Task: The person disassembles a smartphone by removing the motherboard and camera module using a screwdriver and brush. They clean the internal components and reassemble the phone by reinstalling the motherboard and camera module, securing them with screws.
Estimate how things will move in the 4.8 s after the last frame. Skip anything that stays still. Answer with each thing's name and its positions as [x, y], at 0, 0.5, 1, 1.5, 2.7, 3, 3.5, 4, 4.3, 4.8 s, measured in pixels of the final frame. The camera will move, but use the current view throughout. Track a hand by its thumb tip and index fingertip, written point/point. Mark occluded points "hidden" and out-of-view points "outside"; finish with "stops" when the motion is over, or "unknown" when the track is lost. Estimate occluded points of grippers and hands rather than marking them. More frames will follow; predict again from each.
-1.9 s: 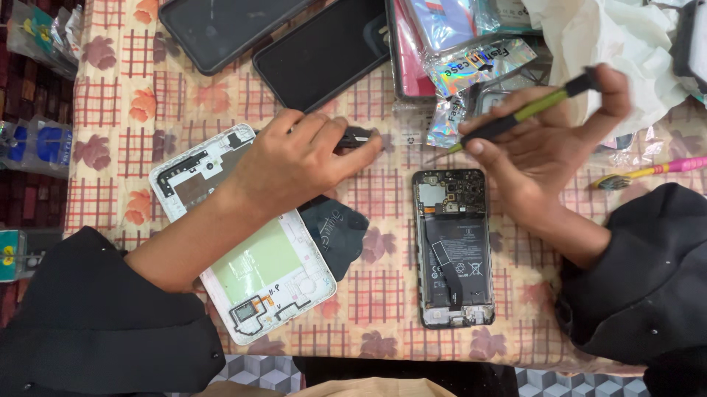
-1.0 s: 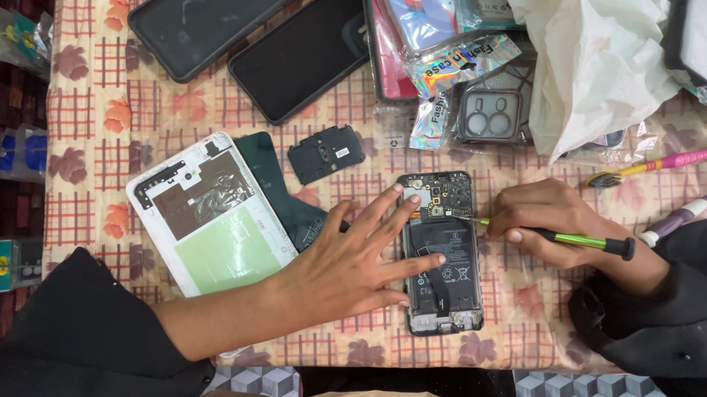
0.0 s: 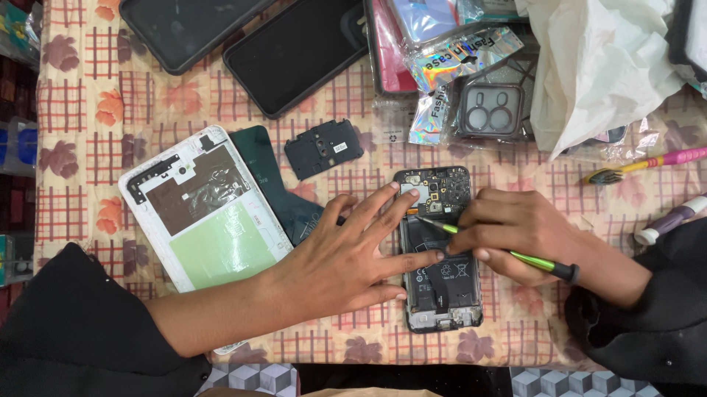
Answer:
green and black screwdriver: [506, 251] [496, 249] [483, 208] [467, 202] [588, 209] [530, 186] stops
yellow and pink toothbrush: [652, 162] [652, 162] [652, 162] [652, 162] [652, 162] [680, 163] [696, 151] [509, 224] [510, 210] [511, 218]
phone motherboard: [435, 192] [435, 192] [432, 191] [431, 194] [548, 225] [543, 238] stops
left hand: [404, 299]/[439, 256] [404, 300]/[439, 256] [400, 290]/[434, 267] [401, 288]/[433, 266] [396, 287]/[435, 272] [394, 284]/[436, 273] [395, 288]/[437, 275] [392, 286]/[436, 276] [393, 287]/[432, 274] [405, 309]/[427, 275]
right hand: [484, 251]/[465, 246] [472, 249]/[459, 241] [460, 220]/[457, 189] [437, 214]/[444, 175] [572, 225]/[598, 205] [646, 171]/[665, 144] [675, 153]/[668, 147] [518, 207]/[495, 196] [521, 207]/[494, 190] [518, 222]/[492, 196]

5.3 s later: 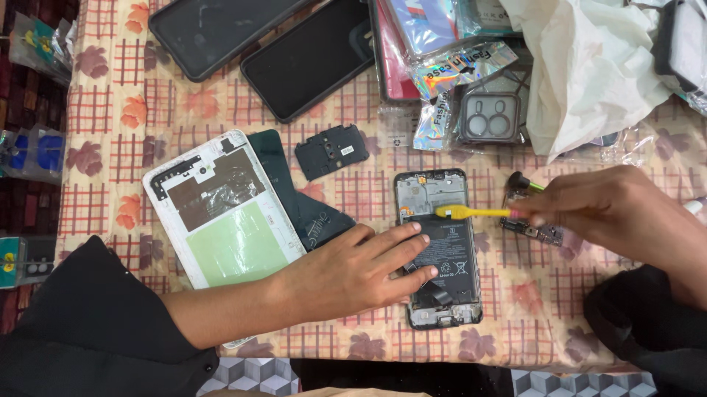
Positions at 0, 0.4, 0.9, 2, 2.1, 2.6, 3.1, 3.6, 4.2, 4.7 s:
green and black screwdriver: [528, 184] [528, 184] [528, 184] [528, 184] [528, 184] [542, 203] [565, 216] stops
yellow and pink toothbrush: [521, 213] [535, 195] [535, 216] [628, 177] [636, 168] [621, 182] stops
phone motherboard: [531, 226] [531, 226] [531, 226] [531, 226] [531, 226] [531, 226] [534, 209] [484, 207] [429, 199] [425, 198]
left hand: [407, 301]/[427, 269] [407, 301]/[428, 271] [407, 302]/[426, 271] [407, 305]/[428, 271] [408, 305]/[429, 271] [407, 305]/[426, 272] [407, 305]/[429, 272] [406, 309]/[428, 276] [406, 303]/[432, 271] [406, 306]/[408, 207]
right hand: [538, 206]/[522, 203] [553, 208]/[535, 195] [539, 208]/[518, 197] [609, 193]/[595, 179] [620, 183]/[613, 166] [528, 233]/[536, 196] [534, 233]/[546, 177] [481, 228]/[486, 166] [447, 213]/[426, 182] [450, 224]/[441, 207]

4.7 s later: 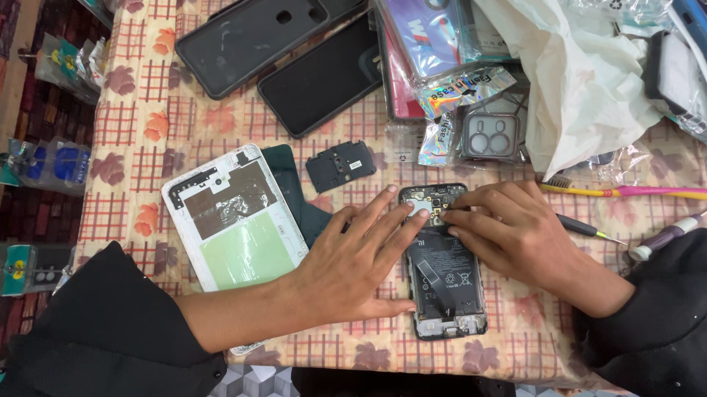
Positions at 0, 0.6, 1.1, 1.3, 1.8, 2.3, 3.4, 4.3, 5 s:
green and black screwdriver: [572, 225] [572, 225] [572, 225] [572, 225] [572, 225] [572, 225] [572, 225] [572, 225] [531, 219]
left hand: [414, 312]/[417, 214] [410, 305]/[422, 226] [405, 300]/[421, 227] [400, 303]/[422, 229] [396, 303]/[420, 229] [395, 302]/[414, 229] [399, 252]/[414, 235] [381, 243]/[412, 222] [385, 249]/[429, 223]
right hand: [457, 233]/[449, 216] [467, 236]/[464, 229] [463, 231]/[458, 223] [464, 232]/[459, 222] [462, 231]/[459, 222] [461, 241]/[455, 225] [446, 278]/[419, 254] [472, 236]/[459, 220] [530, 233]/[527, 199]

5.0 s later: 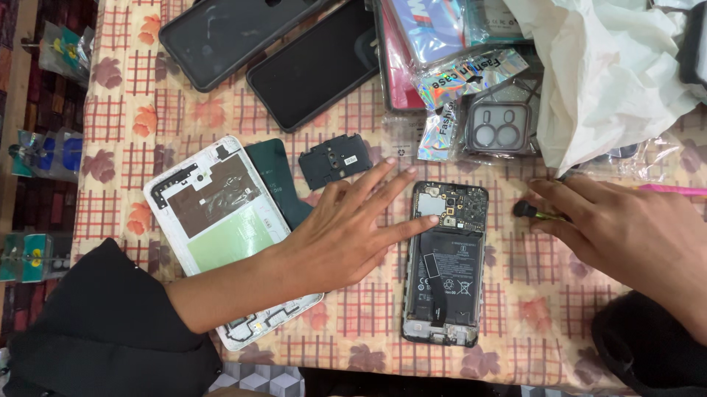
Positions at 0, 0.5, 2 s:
green and black screwdriver: [544, 215] [525, 202] [558, 194]
left hand: [385, 244]/[430, 219] [394, 238]/[417, 229] [391, 247]/[417, 223]
right hand: [543, 229]/[542, 191] [489, 246]/[485, 185] [450, 278]/[438, 219]

